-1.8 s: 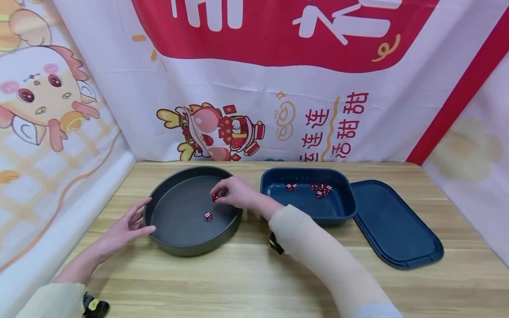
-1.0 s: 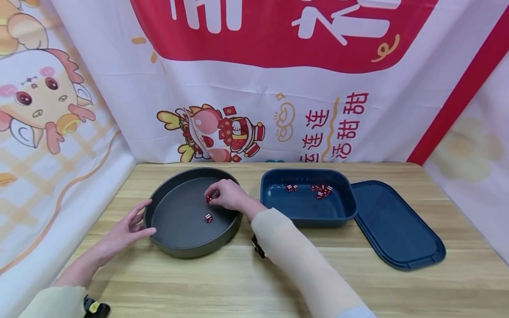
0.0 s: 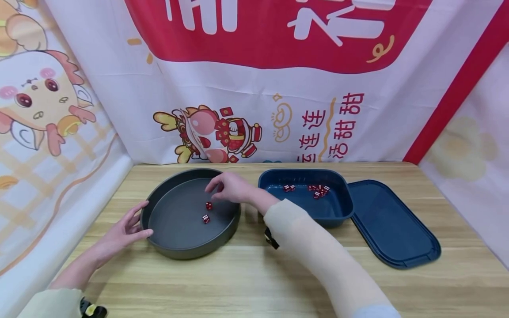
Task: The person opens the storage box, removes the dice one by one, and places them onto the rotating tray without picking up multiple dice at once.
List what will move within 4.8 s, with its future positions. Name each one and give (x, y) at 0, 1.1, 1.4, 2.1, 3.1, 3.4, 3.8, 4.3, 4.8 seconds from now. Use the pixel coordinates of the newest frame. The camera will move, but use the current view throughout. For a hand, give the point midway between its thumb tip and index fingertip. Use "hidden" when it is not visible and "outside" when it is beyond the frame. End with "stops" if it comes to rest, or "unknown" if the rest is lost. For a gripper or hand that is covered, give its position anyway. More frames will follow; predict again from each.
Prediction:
red die with white dots: (287, 188) (287, 188) (287, 188) (288, 192) (281, 186) (268, 188) (242, 199) (208, 215) (193, 219)
right hand: (206, 195) (279, 189) (283, 188) (283, 193) (275, 187) (262, 189) (237, 200) (203, 215) (188, 221)

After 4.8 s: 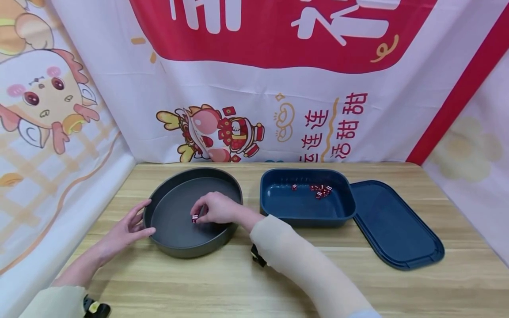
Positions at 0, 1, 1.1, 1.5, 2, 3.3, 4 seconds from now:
right hand: (191, 220) (198, 209) (202, 207) (239, 192) (276, 186) (289, 190) (289, 194)

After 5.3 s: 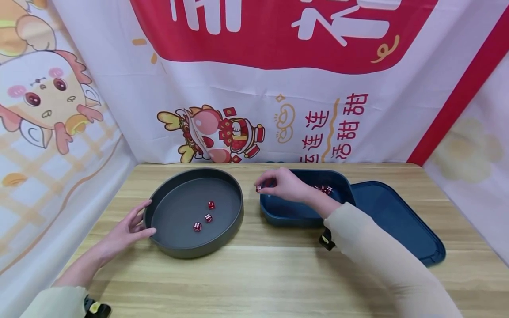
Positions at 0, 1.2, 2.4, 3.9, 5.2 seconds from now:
red die with white dots: (258, 188) (203, 204) (199, 215) stops
right hand: (252, 189) (198, 204) (195, 205) (296, 195) (315, 195)

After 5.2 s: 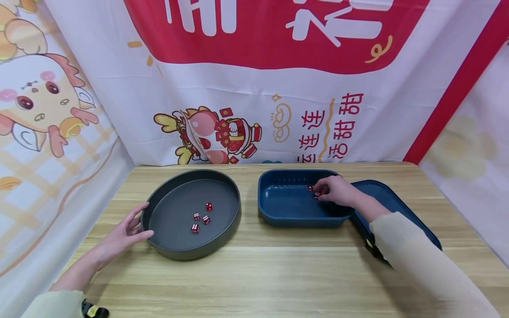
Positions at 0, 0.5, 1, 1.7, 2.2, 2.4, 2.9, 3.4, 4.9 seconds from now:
red die with white dots: (317, 195) (314, 196) (313, 197) (300, 189) (271, 187) (256, 187) (218, 204) (211, 209) (214, 214)
right hand: (312, 194) (309, 196) (307, 196) (295, 189) (266, 187) (250, 188) (213, 203) (206, 209) (245, 203)

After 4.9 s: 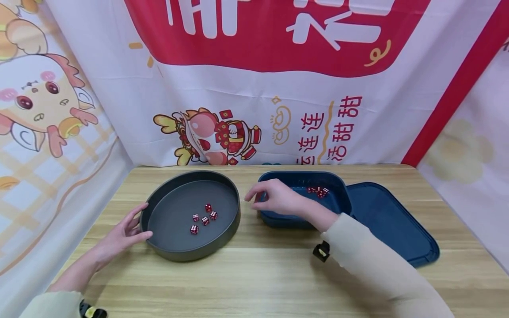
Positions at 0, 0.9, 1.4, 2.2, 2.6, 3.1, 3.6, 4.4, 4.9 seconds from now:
red die with white dots: (310, 190) (310, 190) (310, 190) (309, 195) (308, 196) (307, 194) (301, 189) (263, 190) (230, 198)
right hand: (244, 204) (299, 196) (303, 193) (302, 196) (302, 197) (301, 195) (294, 191) (257, 192) (223, 200)

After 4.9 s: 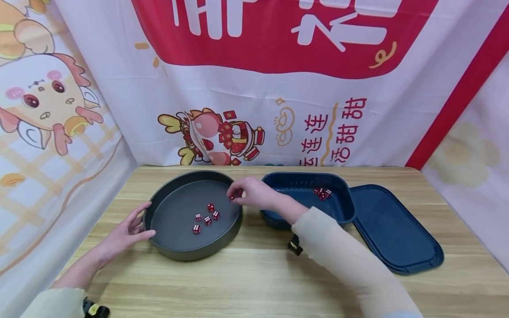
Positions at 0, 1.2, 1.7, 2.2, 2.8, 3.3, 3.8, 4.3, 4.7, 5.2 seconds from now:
red die with white dots: (232, 198) (204, 207) stops
right hand: (226, 199) (198, 207) (200, 205) (222, 203) (268, 201) (300, 200) (311, 196) (310, 192) (308, 194) (305, 197)

